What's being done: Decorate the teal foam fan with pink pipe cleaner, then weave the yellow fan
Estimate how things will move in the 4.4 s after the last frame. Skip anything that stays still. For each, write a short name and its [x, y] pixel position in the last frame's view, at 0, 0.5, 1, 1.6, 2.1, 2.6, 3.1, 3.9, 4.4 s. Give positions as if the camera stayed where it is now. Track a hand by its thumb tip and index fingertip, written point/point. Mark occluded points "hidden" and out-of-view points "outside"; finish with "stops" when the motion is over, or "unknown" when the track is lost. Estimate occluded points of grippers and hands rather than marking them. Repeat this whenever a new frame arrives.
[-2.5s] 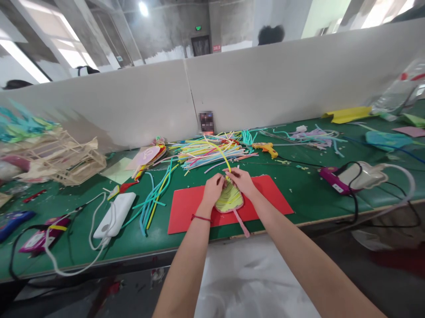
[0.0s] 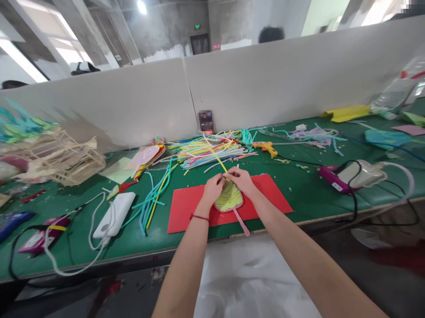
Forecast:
yellow pipe cleaner: [216, 156] [217, 155] [224, 151] [231, 152] [230, 152] [230, 152] [220, 154] [224, 152] [224, 153]
left hand: [227, 177]/[226, 173] [229, 178]/[228, 174] [226, 177]/[227, 181] [224, 177]/[227, 177] [224, 177]/[228, 178] [226, 178]/[228, 180] [229, 182]/[230, 187] stops

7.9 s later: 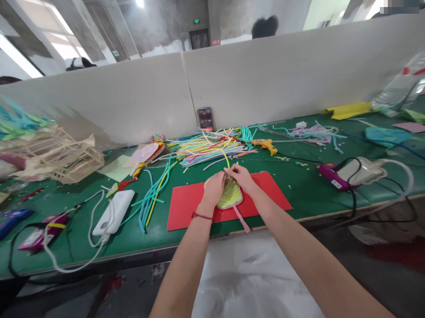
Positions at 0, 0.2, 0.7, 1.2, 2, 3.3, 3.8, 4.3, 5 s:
yellow pipe cleaner: [223, 151] [223, 151] [223, 151] [217, 153] [203, 155] [200, 162] [204, 158] [203, 160] [219, 151]
left hand: [225, 176]/[228, 179] [224, 176]/[227, 180] [224, 176]/[227, 181] [222, 174]/[223, 179] [214, 169]/[219, 170] [220, 173]/[219, 180] [223, 174]/[222, 181] [224, 175]/[222, 182] [229, 177]/[228, 183]
right hand: [224, 169]/[231, 175] [224, 170]/[231, 174] [224, 170]/[231, 174] [225, 167]/[228, 175] [220, 174]/[220, 177] [223, 172]/[225, 178] [225, 172]/[228, 178] [224, 172]/[228, 179] [227, 169]/[229, 172]

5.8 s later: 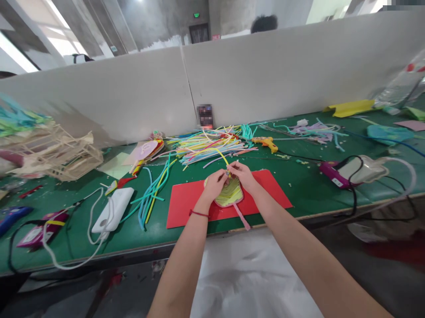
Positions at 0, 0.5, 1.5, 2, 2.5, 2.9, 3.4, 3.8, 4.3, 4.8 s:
yellow pipe cleaner: [218, 151] [211, 154] [213, 154] [213, 154] [213, 153] [213, 154] [225, 136] [240, 137] [241, 140] [253, 149]
left hand: [228, 174]/[228, 182] [223, 171]/[221, 178] [224, 172]/[223, 178] [225, 172]/[225, 179] [225, 174]/[226, 179] [225, 175]/[226, 180] [230, 174]/[232, 181] [224, 171]/[226, 175] [222, 171]/[223, 176] [220, 169]/[221, 173]

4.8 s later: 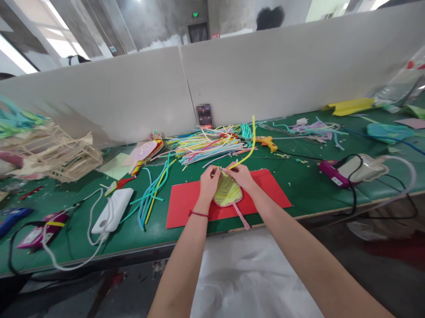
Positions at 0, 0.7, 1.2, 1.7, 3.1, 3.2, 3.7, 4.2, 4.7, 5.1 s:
yellow pipe cleaner: [252, 148] [254, 146] [253, 146] [221, 140] [250, 151] [252, 159] [261, 176] [263, 177] [262, 198] [267, 192]
left hand: [219, 169]/[220, 172] [220, 167]/[221, 173] [218, 168]/[221, 172] [224, 173]/[224, 180] [219, 167]/[220, 173] [218, 167]/[218, 174] [225, 172]/[223, 180] [224, 173]/[224, 180] [225, 172]/[226, 178] [227, 174]/[231, 173]

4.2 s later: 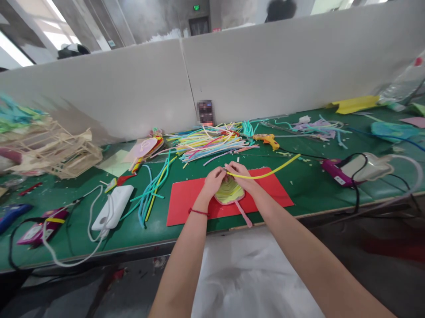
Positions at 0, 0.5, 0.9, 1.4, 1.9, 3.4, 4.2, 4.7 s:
yellow pipe cleaner: [264, 175] [264, 196] [269, 190] [261, 181] [230, 144] [230, 149] [220, 150] [218, 149]
left hand: [225, 171]/[225, 178] [226, 170]/[227, 176] [228, 172]/[232, 171] [231, 174]/[234, 174] [225, 170]/[227, 169] [225, 171]/[226, 175] stops

